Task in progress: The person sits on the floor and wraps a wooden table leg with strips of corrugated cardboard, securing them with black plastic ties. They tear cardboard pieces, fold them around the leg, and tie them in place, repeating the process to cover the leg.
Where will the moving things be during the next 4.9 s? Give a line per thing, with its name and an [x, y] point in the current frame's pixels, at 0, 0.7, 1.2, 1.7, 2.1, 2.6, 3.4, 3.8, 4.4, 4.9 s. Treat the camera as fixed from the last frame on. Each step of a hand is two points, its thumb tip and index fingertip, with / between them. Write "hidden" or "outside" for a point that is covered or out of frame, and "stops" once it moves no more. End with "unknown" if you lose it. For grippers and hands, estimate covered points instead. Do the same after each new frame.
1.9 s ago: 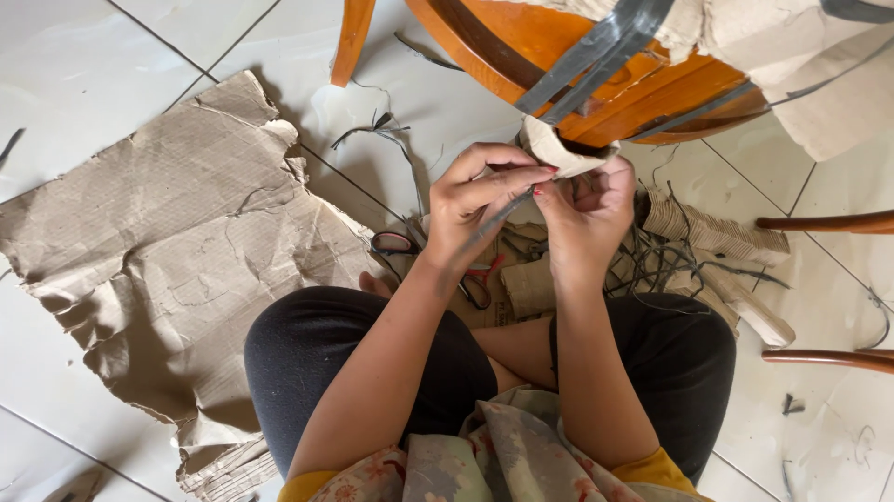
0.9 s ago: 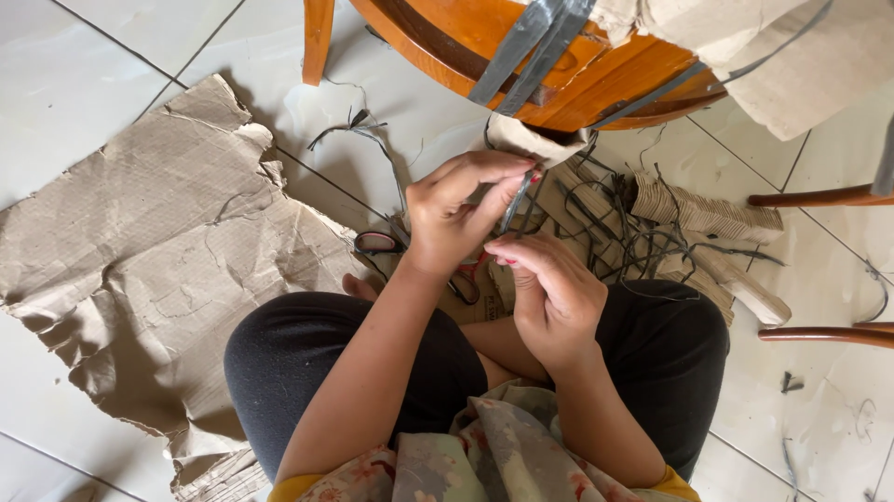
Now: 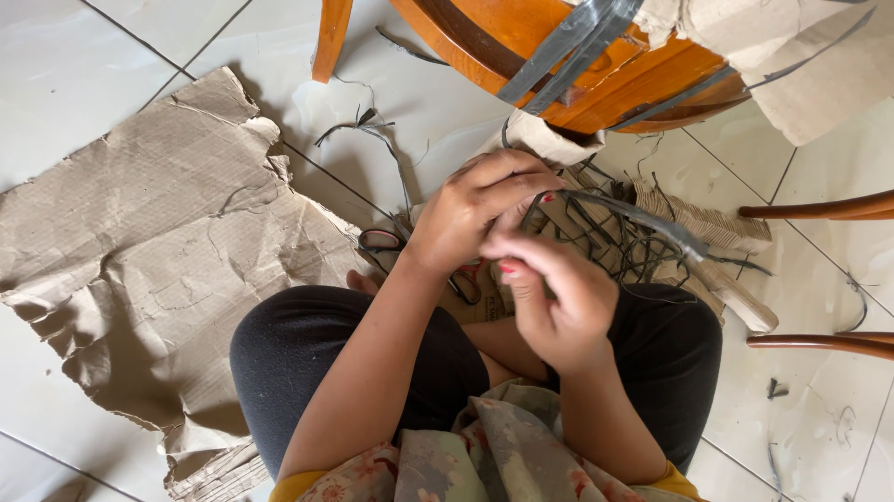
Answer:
black plastic tie: [548, 195] [551, 202] [551, 184] [548, 175] [542, 180] [548, 183] [557, 186] [527, 182] [528, 166] [533, 181]
left hand: [541, 194]/[556, 187] [546, 198]/[554, 189] [549, 205]/[552, 204] [537, 179]/[559, 152] [538, 186]/[537, 171] [535, 189]/[543, 192] [500, 176]/[534, 140] [464, 140]/[487, 132] [430, 121]/[473, 132] [538, 233]/[552, 255]
right hand: [523, 255]/[501, 233] [551, 195]/[550, 192] [582, 190]/[575, 180] [556, 188]/[563, 173] [552, 188]/[560, 175] [560, 197]/[574, 171] [580, 195]/[584, 182] [547, 219]/[552, 225] [569, 166]/[564, 177] [550, 160]/[537, 171]

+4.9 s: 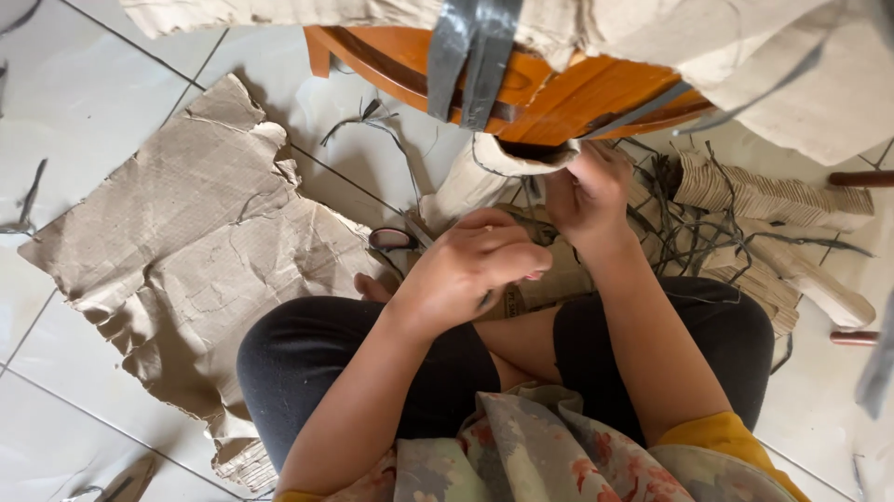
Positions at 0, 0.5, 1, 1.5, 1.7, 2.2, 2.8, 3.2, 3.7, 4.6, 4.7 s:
black plastic tie: [528, 181] [534, 182] [545, 176] [546, 190] [534, 192] [537, 190] [526, 194] [533, 180] [540, 180] [526, 182] [525, 183]
left hand: [523, 248]/[540, 274] [521, 194]/[542, 194] [537, 184]/[525, 181] [528, 186]/[541, 188] [534, 198]/[536, 195] [521, 189]/[536, 186] [520, 190]/[530, 183] [513, 182]/[527, 181] [527, 190]/[534, 181] [518, 186]/[518, 194] [519, 188]/[519, 195]
right hand: [556, 150]/[543, 162] [553, 144]/[542, 152] [563, 181]/[556, 198] [515, 263]/[512, 269] [531, 215]/[541, 197] [534, 201]/[551, 185] [525, 192]/[533, 189] [536, 192]/[543, 185] [546, 182]/[556, 181] [532, 184]/[536, 186] [535, 186]/[536, 187]

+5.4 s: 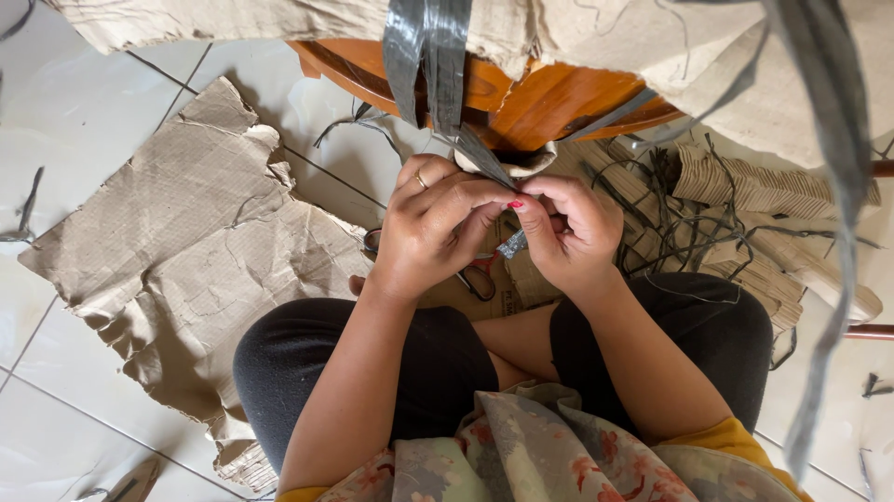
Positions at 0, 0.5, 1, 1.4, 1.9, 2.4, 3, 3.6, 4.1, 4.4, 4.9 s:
black plastic tie: [511, 187] [515, 198] [519, 196] [528, 191] [530, 193] [541, 201] [523, 200] [515, 205] [519, 198] [515, 185] [503, 187]
left hand: [507, 191]/[509, 194] [505, 191]/[508, 198] [508, 189]/[509, 193] [506, 192]/[507, 195] [501, 193]/[506, 203] [482, 185]/[487, 219] [484, 183]/[491, 213] [478, 180]/[497, 208] [494, 189]/[501, 205] [505, 196]/[490, 206] [496, 199]/[476, 218]
right hand: [519, 193]/[521, 187] [515, 207]/[521, 207] [522, 194]/[525, 206] [518, 190]/[529, 181] [524, 184]/[535, 185] [542, 160]/[543, 173] [520, 207]/[513, 210] [510, 200]/[503, 213] [511, 197]/[519, 198] [516, 188]/[519, 191] [510, 192]/[500, 190]

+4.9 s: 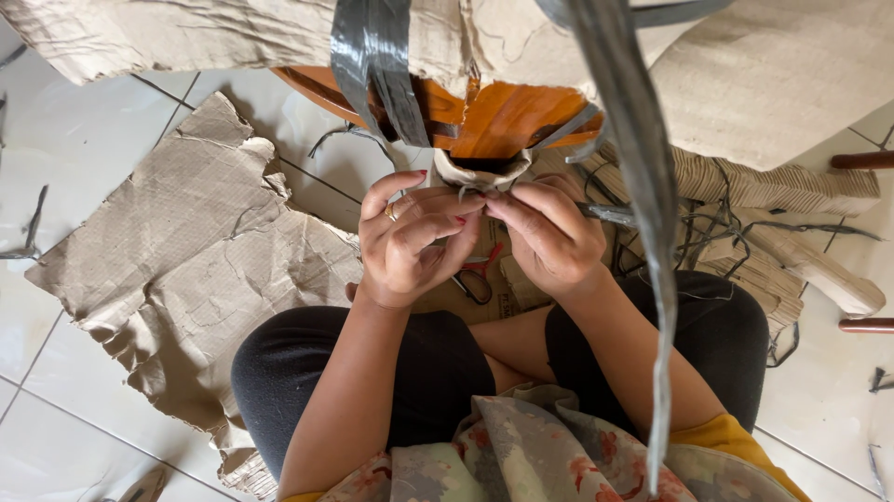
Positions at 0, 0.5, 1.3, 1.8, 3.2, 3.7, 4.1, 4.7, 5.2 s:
black plastic tie: [482, 194] [483, 199] [476, 199] [501, 181] [483, 192] stops
black plastic tie: hidden hidden hidden hidden [525, 185] [425, 165] [413, 167] [445, 242] [453, 245]
left hand: [478, 205]/[457, 225] [477, 208]/[429, 169] [439, 207]/[387, 202] [440, 227]/[421, 203] [442, 264]/[437, 243] [421, 180]/[420, 160] [359, 155]/[376, 161] [452, 270]/[461, 256] [460, 248]/[471, 256]
right hand: [492, 198]/[482, 196] [492, 220]/[490, 221] [520, 187]/[510, 190] [556, 199]/[565, 169] [529, 208]/[531, 211] [512, 172]/[505, 182] [511, 179]/[513, 196] [482, 236]/[472, 241] [470, 272]/[464, 285]

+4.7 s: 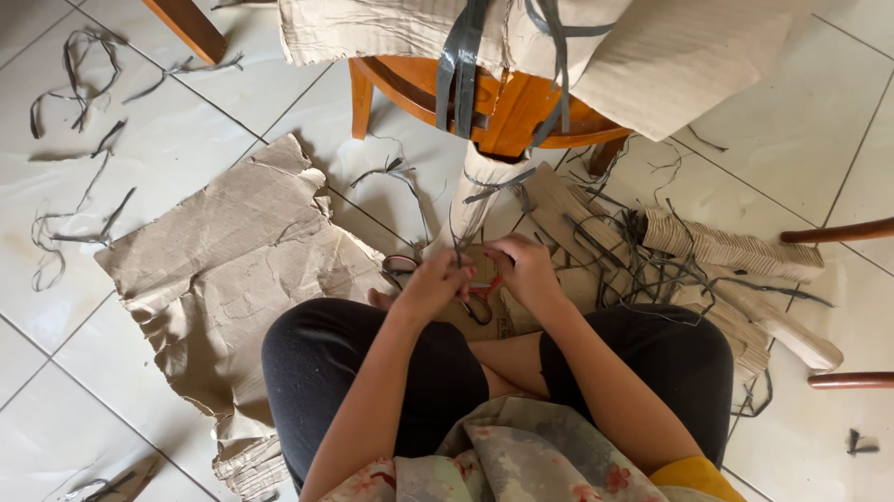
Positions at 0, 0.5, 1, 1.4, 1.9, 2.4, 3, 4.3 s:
left hand: [463, 272]/[471, 264] [471, 257]/[479, 266] [481, 244]/[482, 259] [479, 248]/[488, 251] [468, 257]/[469, 244] [460, 254]/[465, 240] [455, 245]/[459, 235] [415, 203]/[424, 206]
right hand: [491, 244]/[482, 247] [480, 261]/[474, 272] [485, 254]/[488, 259] [476, 251]/[474, 241] [478, 248]/[483, 234] [472, 245]/[475, 237] [472, 237]/[472, 243] [473, 253]/[477, 260]

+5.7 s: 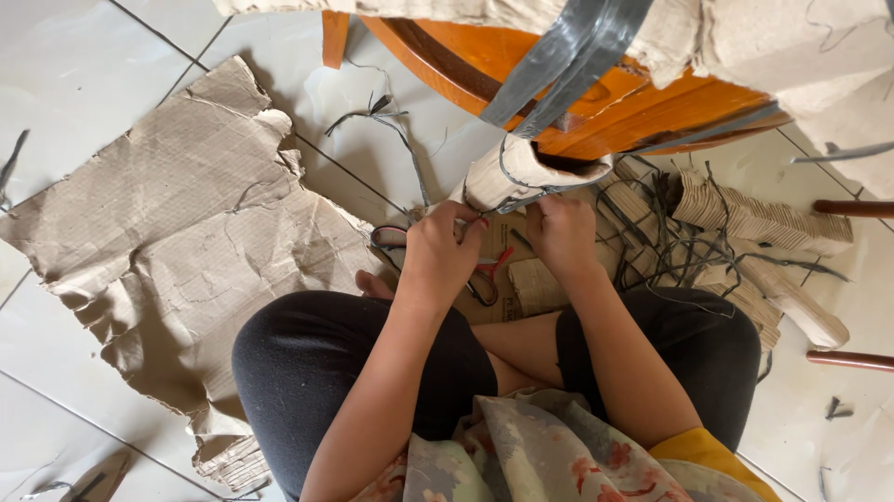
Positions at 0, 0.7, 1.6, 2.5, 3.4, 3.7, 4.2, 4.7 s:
left hand: [472, 219]/[469, 215] [487, 212]/[502, 233] [500, 222]/[494, 216] [503, 218]/[498, 216] [502, 220]/[495, 215] [503, 224]/[494, 217] [500, 225]/[494, 218] [499, 214]/[496, 218]
right hand: [542, 208]/[538, 217] [537, 205]/[527, 203] [531, 207]/[534, 214] [529, 234]/[527, 242] [518, 239]/[520, 250] [514, 237]/[520, 228] [505, 228]/[502, 219] [501, 220]/[505, 216]

